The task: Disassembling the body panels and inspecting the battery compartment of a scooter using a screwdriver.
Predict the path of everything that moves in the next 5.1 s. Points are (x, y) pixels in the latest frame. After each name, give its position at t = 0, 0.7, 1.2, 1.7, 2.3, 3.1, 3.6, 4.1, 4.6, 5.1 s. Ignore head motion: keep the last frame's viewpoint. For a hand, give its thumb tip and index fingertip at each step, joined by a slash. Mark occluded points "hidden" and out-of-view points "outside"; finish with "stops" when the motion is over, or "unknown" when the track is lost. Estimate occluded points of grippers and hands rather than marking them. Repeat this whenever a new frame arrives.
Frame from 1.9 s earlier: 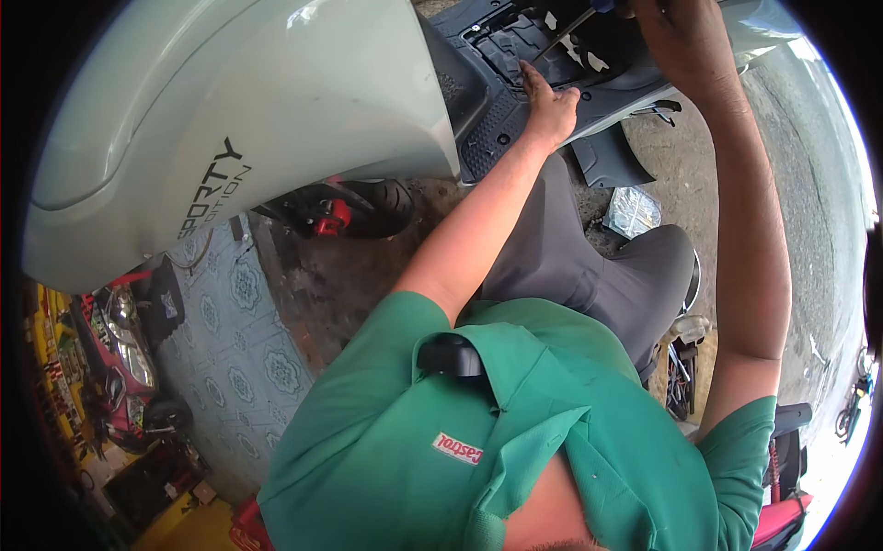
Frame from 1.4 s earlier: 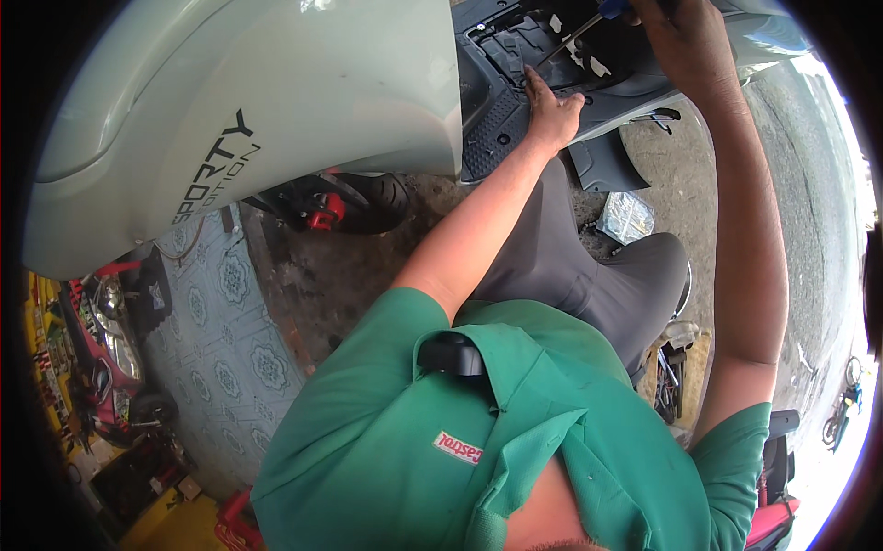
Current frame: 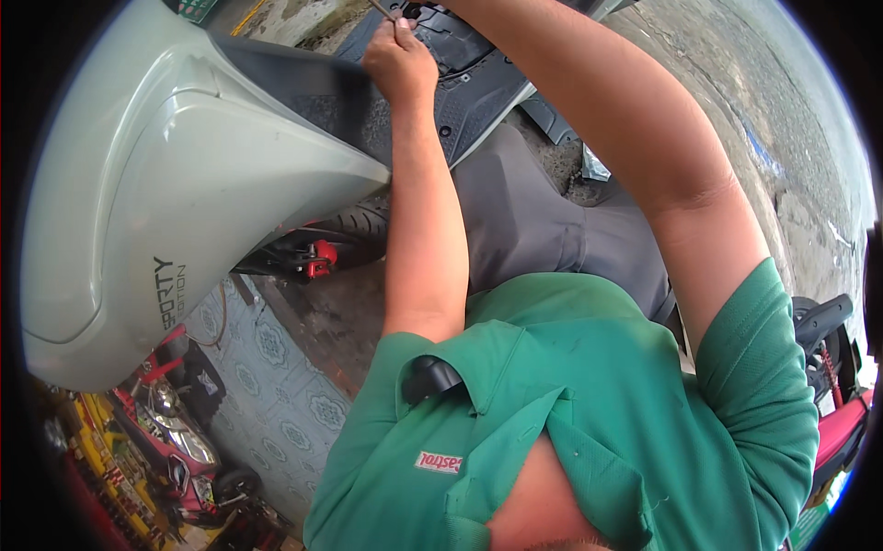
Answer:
long screwdriver with blue handle: (382, 10) (390, 15) outside (400, 4) (505, 21) (544, 35) hidden hidden hidden outside
left hand: (409, 18)/(403, 18) (414, 19)/(409, 25) (430, 30)/(415, 35) (433, 54)/(421, 43) (431, 73)/(416, 69) (425, 71)/(402, 75) (426, 58)/(404, 58) (419, 101)/(409, 94) (504, 87)/(468, 67) (518, 84)/(481, 62)
right hand: outside (375, 2)/outside (378, 6)/outside outside outside (566, 1)/outside (603, 19)/(587, 8) (594, 7)/outside outside outside

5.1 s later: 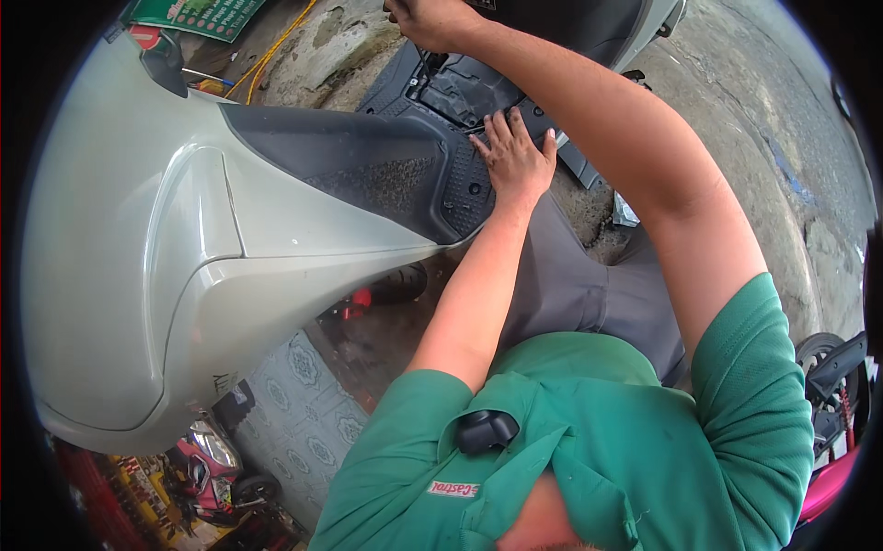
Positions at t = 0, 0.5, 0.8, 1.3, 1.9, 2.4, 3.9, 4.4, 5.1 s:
long screwdriver with blue handle: (417, 34) (414, 26) (416, 29) (387, 11) outside (360, 38) (361, 25) (354, 28) (384, 28)
left hand: (547, 134)/(510, 110) (546, 135)/(511, 110) (548, 135)/(512, 111) (494, 85)/(451, 78) (410, 25)/(419, 31) (376, 43)/(384, 42) (409, 39)/(406, 45) (411, 54)/(403, 56) (439, 63)/(422, 64)
right hand: (388, 10)/(398, 14) (388, 10)/(394, 10) (391, 7)/(399, 8) (367, 11)/(384, 13) outside outside (286, 10)/outside (336, 41)/(344, 37) (367, 40)/(379, 29)

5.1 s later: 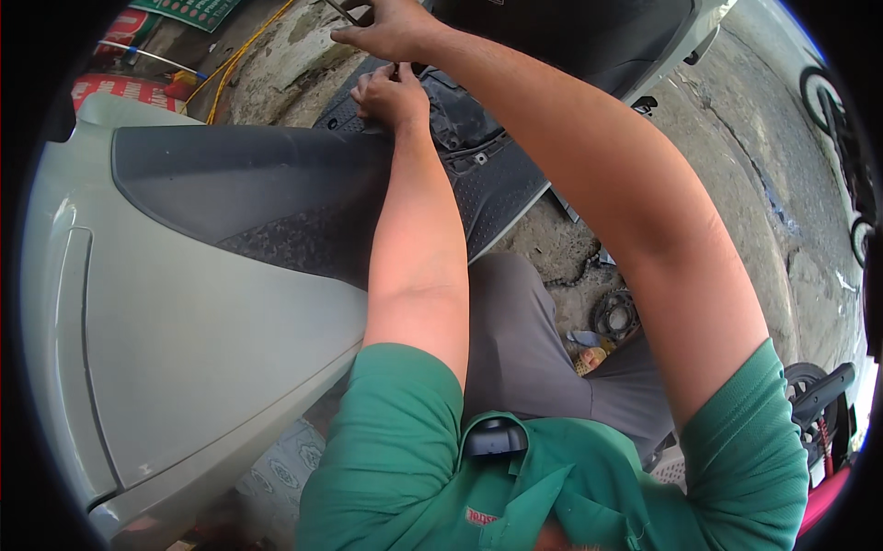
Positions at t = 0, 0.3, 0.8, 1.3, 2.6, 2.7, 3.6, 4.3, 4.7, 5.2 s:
long screwdriver with blue handle: (353, 21) (377, 29) (362, 39) (530, 7) (700, 234) (696, 239) (630, 166) (611, 107) (600, 134) (609, 116)
left hand: (416, 67)/(397, 67) (434, 75)/(394, 77) (404, 96)/(374, 99) (408, 83)/(395, 81) (452, 94)/(436, 93) (470, 157)/(459, 158) (568, 108)/(591, 119) (477, 100)/(473, 98) (490, 100)/(488, 81) (488, 79)/(481, 72)
right hand: (331, 35)/(347, 23) (341, 23)/(359, 14) (344, 29)/(350, 43) (480, 9)/(451, 31) (725, 217)/(676, 206) (717, 210)/(665, 203) (611, 155)/(615, 112) (653, 118)/(632, 105) (647, 169)/(628, 146) (662, 150)/(645, 124)

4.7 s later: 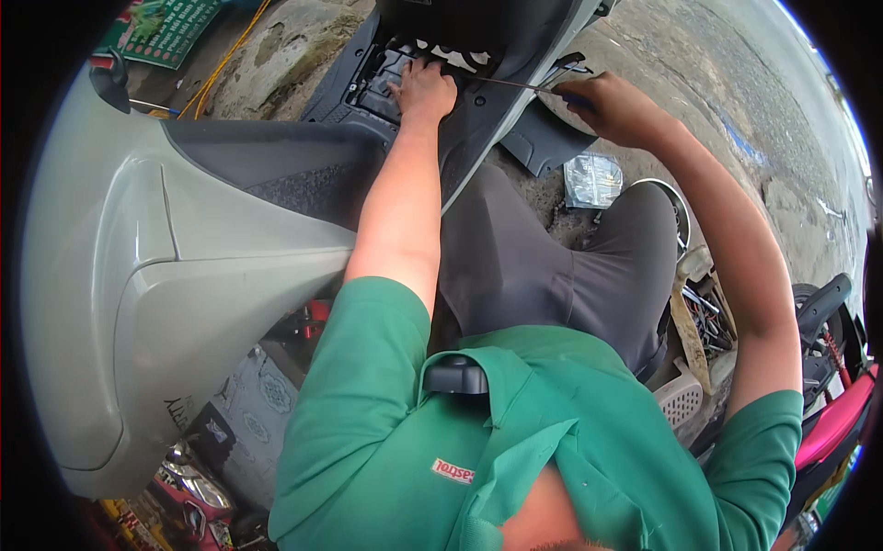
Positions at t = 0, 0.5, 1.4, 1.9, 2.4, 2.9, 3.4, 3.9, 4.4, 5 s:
long screwdriver with blue handle: (531, 87) (537, 72) (558, 89) (561, 106) (553, 102) (544, 103) (560, 97) (550, 102) (559, 111) (578, 120)
black plastic battery cover: (403, 90) (413, 92) (412, 87) (414, 89) (415, 90) (421, 88) (411, 91) (401, 91) (398, 86) (377, 80)
left hand: (443, 82)/(438, 67) (438, 65)/(431, 61) (423, 72)/(427, 63) (415, 69)/(418, 58) (406, 74)/(412, 57) (415, 62)/(415, 56) (375, 59)/(370, 51) (384, 42)/(376, 41) (386, 34)/(351, 39) (360, 28)/(347, 38)
right hand: (576, 106)/(557, 91) (587, 89)/(569, 72) (617, 113)/(601, 94) (618, 140)/(607, 123) (603, 132)/(593, 112) (599, 142)/(590, 124) (628, 126)/(614, 106) (599, 139)/(589, 120) (600, 147)/(594, 130) (621, 166)/(617, 147)

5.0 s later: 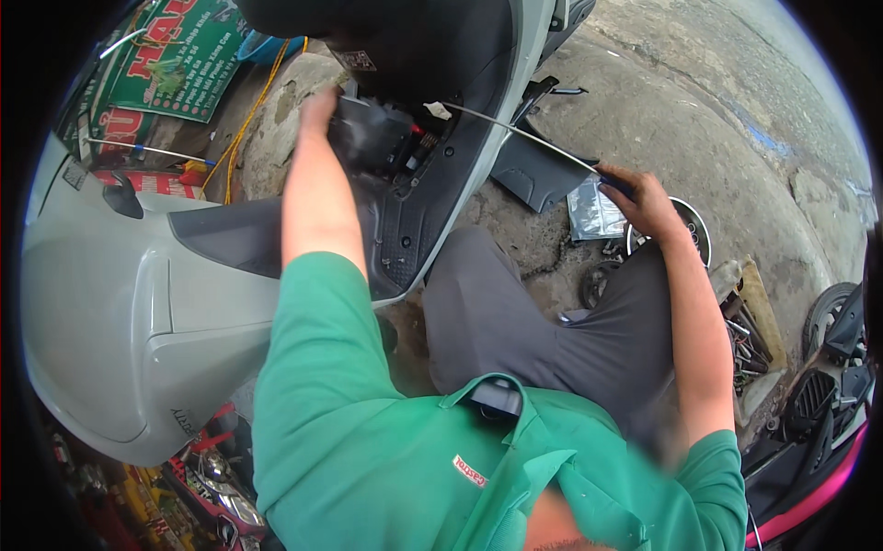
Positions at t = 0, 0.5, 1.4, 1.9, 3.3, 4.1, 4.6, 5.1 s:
long screwdriver with blue handle: (555, 147) (649, 142) (716, 157) (666, 164) (351, 83) (326, 96) (334, 92) (338, 97)
black plastic battery cover: (370, 135) (525, 164) (512, 184) hidden hidden hidden hidden hidden
left hand: (344, 87)/(338, 97) (488, 105)/(464, 99) (557, 203)/(552, 185) (426, 133)/(395, 128) (434, 124)/(427, 124) (432, 127)/(425, 126) (376, 108)/(369, 95) (379, 100)/(376, 105)
right hand: (606, 188)/(601, 168) (666, 205)/(672, 194) (704, 236)/(712, 224) (728, 177)/(736, 167) outside/(337, 30) (255, 14)/(261, 51) (243, 43)/(271, 68) (288, 90)/(314, 83)

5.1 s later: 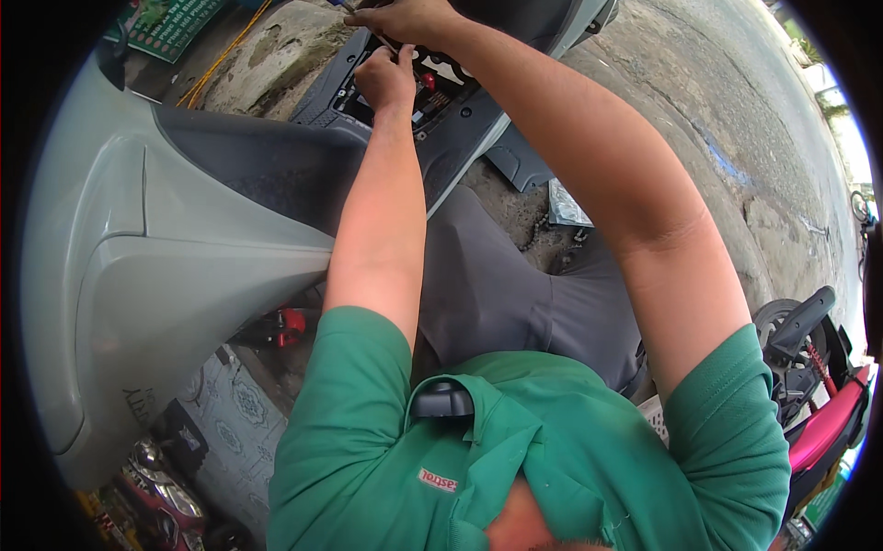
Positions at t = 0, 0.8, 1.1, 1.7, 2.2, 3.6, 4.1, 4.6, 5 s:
long screwdriver with blue handle: (375, 32) (405, 9) (406, 34) outside (400, 5) stops
left hand: (406, 49)/(399, 54) (422, 42)/(411, 41) (417, 91)/(401, 89) (433, 73)/(414, 73) (433, 87)/(419, 85) stops
right hand: (346, 2)/(368, 6) outside (385, 0)/outside outside (392, 19)/(402, 19) (397, 5)/(392, 1) (389, 13)/(391, 9) stops

